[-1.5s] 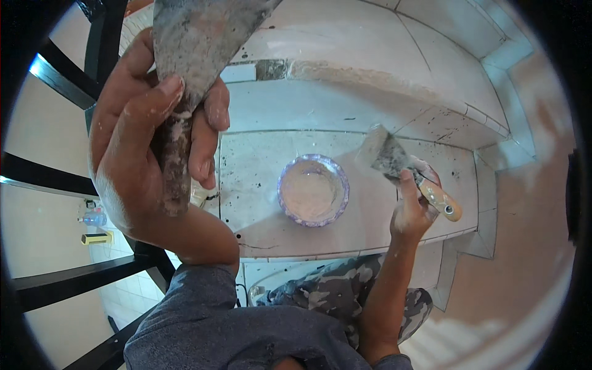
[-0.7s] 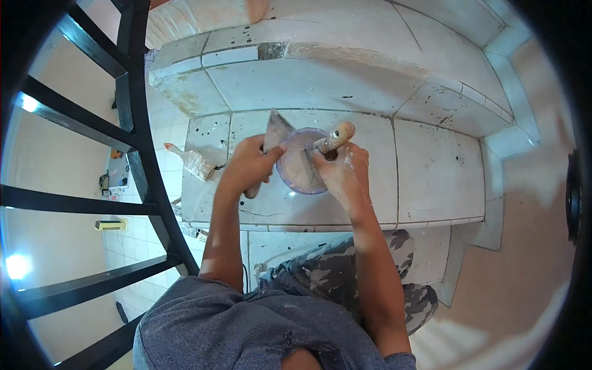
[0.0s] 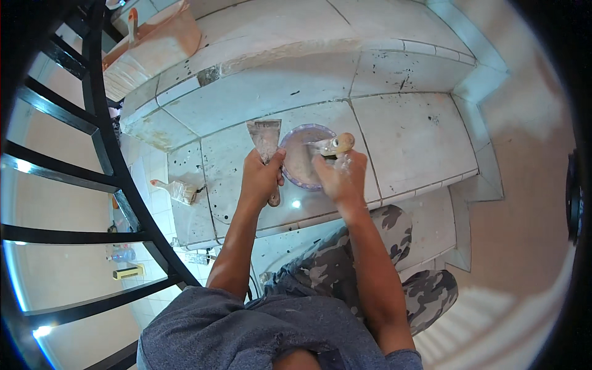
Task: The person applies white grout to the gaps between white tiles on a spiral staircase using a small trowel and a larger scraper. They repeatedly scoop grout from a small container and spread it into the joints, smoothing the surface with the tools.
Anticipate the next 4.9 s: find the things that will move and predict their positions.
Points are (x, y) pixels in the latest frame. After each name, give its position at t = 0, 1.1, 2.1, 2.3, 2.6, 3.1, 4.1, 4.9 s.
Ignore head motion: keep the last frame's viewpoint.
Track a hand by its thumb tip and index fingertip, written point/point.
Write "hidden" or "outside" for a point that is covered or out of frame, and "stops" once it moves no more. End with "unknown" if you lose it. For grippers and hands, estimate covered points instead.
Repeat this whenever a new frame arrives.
metal scraper with dark handle: (267, 155) (274, 152) (238, 176) (246, 183) (255, 182) (264, 174) (262, 168) (262, 282)
putty knife with yellow wooden handle: (327, 147) (313, 153) (299, 161) (307, 168) (320, 165) (314, 133) (302, 129) (297, 126)
left hand: (283, 150)/(280, 158) (290, 148)/(285, 157) (242, 188)/(233, 181) (247, 191)/(236, 183) (257, 190)/(244, 183) (265, 181)/(252, 178) (254, 182)/(251, 182) (265, 282)/(261, 284)
right hand: (317, 154)/(325, 149) (316, 159)/(315, 152) (308, 166)/(308, 158) (311, 171)/(309, 165) (322, 169)/(315, 161) (313, 133)/(308, 125) (305, 132)/(308, 128) (296, 130)/(296, 128)

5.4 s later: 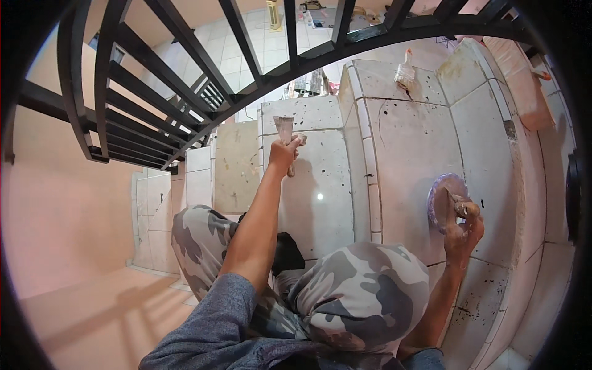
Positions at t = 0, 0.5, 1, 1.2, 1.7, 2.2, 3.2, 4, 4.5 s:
metal scraper with dark handle: (286, 139) (280, 132) (414, 175) (419, 181) (419, 176) (415, 166) (414, 157) (420, 126) (425, 128)
putty knife with yellow wooden handle: (457, 206) (474, 208) (469, 204) (463, 201) (450, 210) (439, 213) (438, 201) (447, 162) (456, 161)
left hand: (299, 139)/(299, 140) (295, 135)/(289, 132) (427, 187)/(414, 191) (434, 195)/(427, 194) (429, 184)/(424, 191) (424, 174)/(416, 184) (422, 167)/(415, 173) (428, 137)/(422, 140) (435, 136)/(426, 138)
right hand: (452, 208)/(458, 206) (462, 203)/(468, 203) (461, 202)/(464, 201) (458, 202)/(462, 202) (453, 212)/(454, 206) (443, 215)/(442, 203) (440, 206)/(440, 197) (446, 168)/(449, 161) (453, 163)/(459, 160)

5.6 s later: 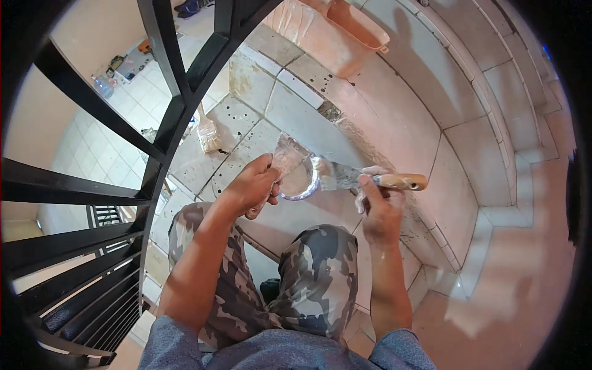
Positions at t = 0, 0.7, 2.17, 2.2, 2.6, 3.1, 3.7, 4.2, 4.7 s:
metal scraper with dark handle: (280, 166) (307, 158) (313, 141) stops
putty knife with yellow wooden handle: (368, 179) (381, 110) (381, 102) (382, 103) (391, 106) (391, 107) (374, 123) (372, 125) (376, 117)
left hand: (279, 169)/(282, 174) (304, 163)/(308, 166) (306, 149)/(305, 155) (306, 149)/(305, 155) (304, 150)/(303, 155) (304, 148)/(303, 155) (299, 149)/(300, 155) stops
right hand: (364, 177)/(365, 173) (382, 111)/(382, 102) (383, 101)/(389, 99) (384, 101)/(390, 99) (393, 105)/(398, 103) (392, 102)/(398, 95) (363, 125)/(374, 127) (368, 124)/(376, 123) (374, 111)/(385, 111)

